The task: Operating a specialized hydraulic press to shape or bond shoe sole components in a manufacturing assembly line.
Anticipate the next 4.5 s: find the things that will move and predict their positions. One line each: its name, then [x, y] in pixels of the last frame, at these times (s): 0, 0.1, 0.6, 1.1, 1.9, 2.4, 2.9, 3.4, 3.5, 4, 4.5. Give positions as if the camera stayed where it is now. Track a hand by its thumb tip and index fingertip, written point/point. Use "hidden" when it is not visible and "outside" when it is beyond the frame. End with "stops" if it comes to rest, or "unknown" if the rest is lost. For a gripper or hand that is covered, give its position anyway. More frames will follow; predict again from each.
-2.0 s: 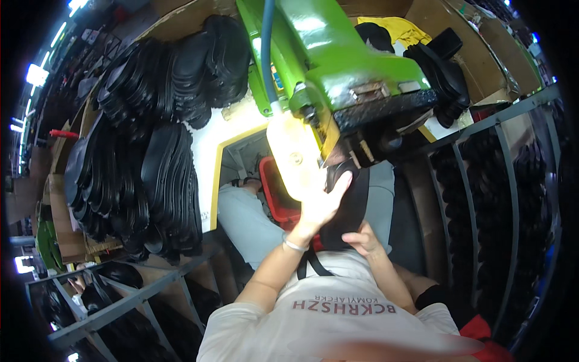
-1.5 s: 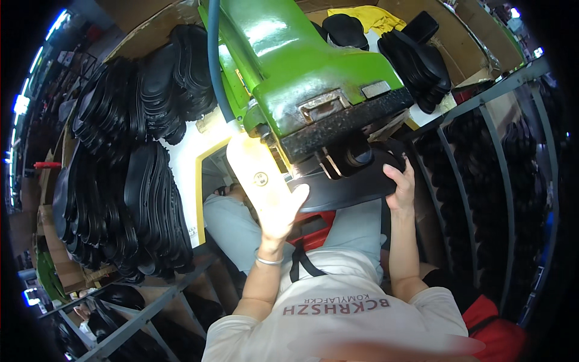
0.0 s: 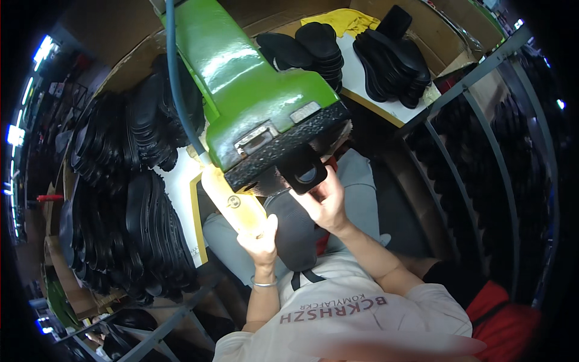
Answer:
black rubber shoe sole: [295, 231] [300, 229] [329, 215] [327, 213] [304, 191] [311, 228] [308, 219] [337, 213] [343, 210] [332, 216] [314, 203]
left hand: [270, 218]/[266, 217] [282, 215]/[276, 211] [299, 214]/[291, 212] [311, 201]/[308, 197] [309, 213]/[309, 206] [302, 230]/[305, 222] [298, 205]/[292, 202] [296, 206]/[287, 213] [299, 206]/[289, 213] [295, 201]/[293, 194] [273, 210]/[260, 199]
right hand: [294, 190]/[306, 180] [299, 192]/[313, 178] [357, 230]/[360, 217] [346, 228]/[338, 210] [317, 201]/[316, 188] [358, 168]/[355, 170] [318, 249]/[310, 230] [376, 229]/[369, 213] [385, 217]/[380, 202] [369, 229]/[366, 216] [357, 146]/[354, 143]

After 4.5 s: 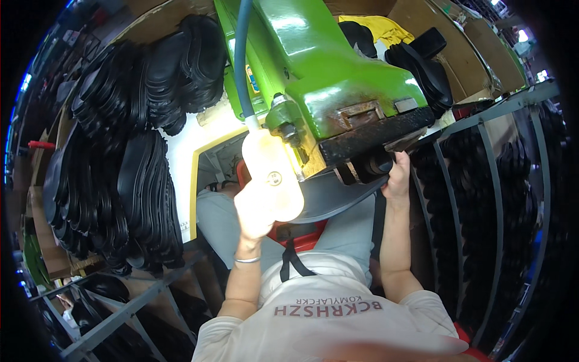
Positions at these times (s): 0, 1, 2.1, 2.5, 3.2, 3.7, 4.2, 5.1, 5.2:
black rubber shoe sole: [327, 196] [322, 198] [319, 217] [308, 216] [307, 214] [449, 127] [449, 78] [451, 85] [439, 78]
left hand: [283, 196]/[273, 182] [305, 193]/[288, 176] [320, 194]/[314, 181] [299, 201]/[293, 187] [299, 196]/[292, 187] [342, 242]/[351, 224] [428, 309]/[473, 235] [215, 150]/[215, 145] [192, 124]/[180, 119]
right hand: [380, 151]/[376, 146] [371, 144]/[370, 143] [327, 185]/[349, 170] [310, 191]/[328, 176] [308, 192]/[323, 174] [461, 180]/[462, 171] [455, 95]/[469, 89] [436, 91]/[434, 79] [428, 88]/[429, 76]

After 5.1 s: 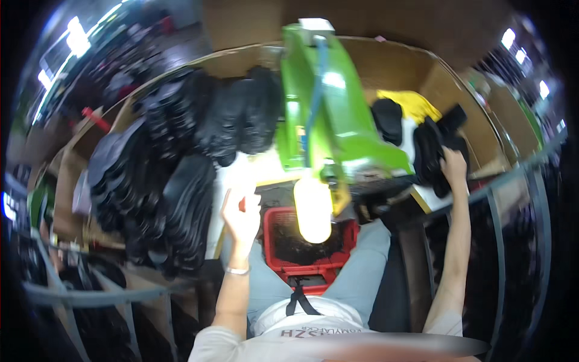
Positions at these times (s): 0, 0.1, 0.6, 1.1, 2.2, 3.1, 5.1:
black rubber shoe sole: [456, 152] [446, 146] stops
black rubber shoe sole: hidden [220, 107] [220, 107] [314, 264] [345, 245] [298, 249] [327, 242]
left hand: [251, 194]/[251, 190] [236, 169]/[228, 162] [247, 140]/[222, 121] [306, 247]/[292, 229] [309, 243]/[303, 238] [261, 245]/[256, 232] [300, 240]/[285, 239]
right hand: [443, 159]/[442, 148] [436, 157]/[438, 146] [427, 193]/[430, 185] [322, 285]/[320, 273] [388, 212]/[392, 203] [349, 231]/[357, 221] [365, 220]/[375, 213]

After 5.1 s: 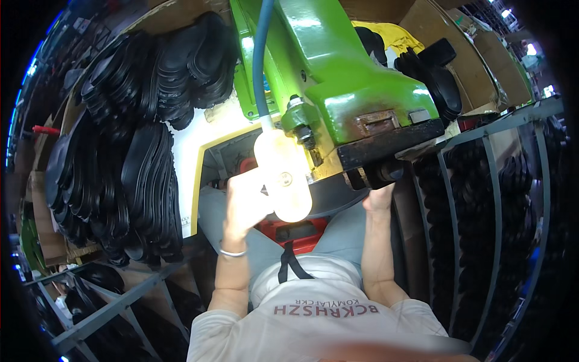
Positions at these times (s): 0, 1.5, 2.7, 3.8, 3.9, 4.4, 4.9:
black rubber shoe sole: [321, 196] [344, 216] [354, 191] [317, 209] [318, 205] [380, 132] [321, 37]
left hand: [287, 195]/[269, 196] [302, 194]/[299, 189] [320, 185]/[311, 183] [316, 217]/[309, 204] [314, 206]/[309, 196] [239, 183]/[246, 181] [207, 124]/[195, 116]
right hand: [363, 166]/[374, 158] [375, 233]/[377, 221] [404, 154]/[405, 147] [319, 193]/[335, 184] [327, 185]/[341, 177] [436, 160]/[432, 150] [344, 82]/[326, 79]

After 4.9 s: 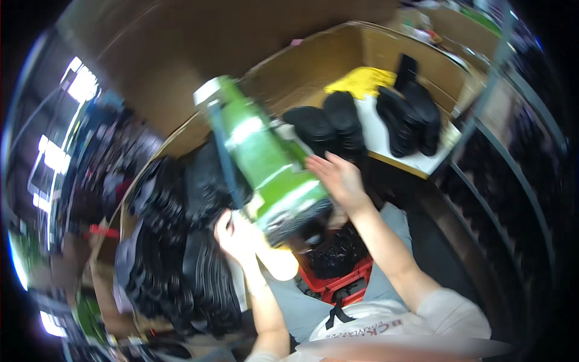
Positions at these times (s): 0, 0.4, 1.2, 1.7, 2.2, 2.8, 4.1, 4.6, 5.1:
black rubber shoe sole: hidden [206, 169] [321, 261] [311, 271] [309, 274] [340, 268] [336, 258] [323, 283] [365, 263]
left hand: [240, 222]/[229, 218] [217, 182]/[203, 175] [282, 261]/[273, 252] [268, 271]/[275, 267] [268, 271]/[274, 266] [319, 258]/[318, 249] [299, 271]/[294, 262] [319, 291]/[315, 281] [336, 259]/[329, 255]
right hand: [331, 157]/[319, 158] [350, 236]/[347, 231] [348, 243]/[349, 238] [296, 134]/[302, 124] [310, 128]/[316, 127] [362, 284]/[352, 273] [372, 223]/[368, 202] [332, 251]/[332, 238] [398, 272]/[399, 259]

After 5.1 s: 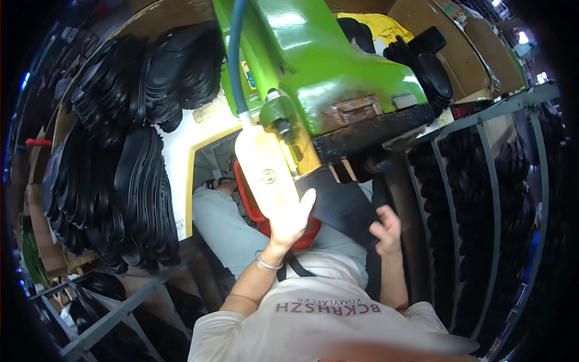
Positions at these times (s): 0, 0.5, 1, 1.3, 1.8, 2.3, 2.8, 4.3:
black rubber shoe sole: [340, 206] [289, 209] [303, 209] [313, 207] [402, 129] [326, 32] hidden hidden
black rubber shoe sole: hidden hidden hidden hidden hidden hidden [169, 55] [340, 192]
left hand: [306, 194]/[300, 187] [245, 211]/[236, 205] [301, 230]/[294, 217] [314, 205]/[306, 195] [305, 193]/[306, 185] [261, 177]/[262, 174] [193, 50]/[174, 38] [301, 194]/[296, 183]
right hand: [370, 226]/[372, 212] [320, 184]/[328, 140] [291, 190]/[324, 163] [318, 182]/[336, 168] [446, 141]/[450, 130] [342, 37]/[342, 38] [342, 125]/[338, 117] [382, 179]/[384, 162]

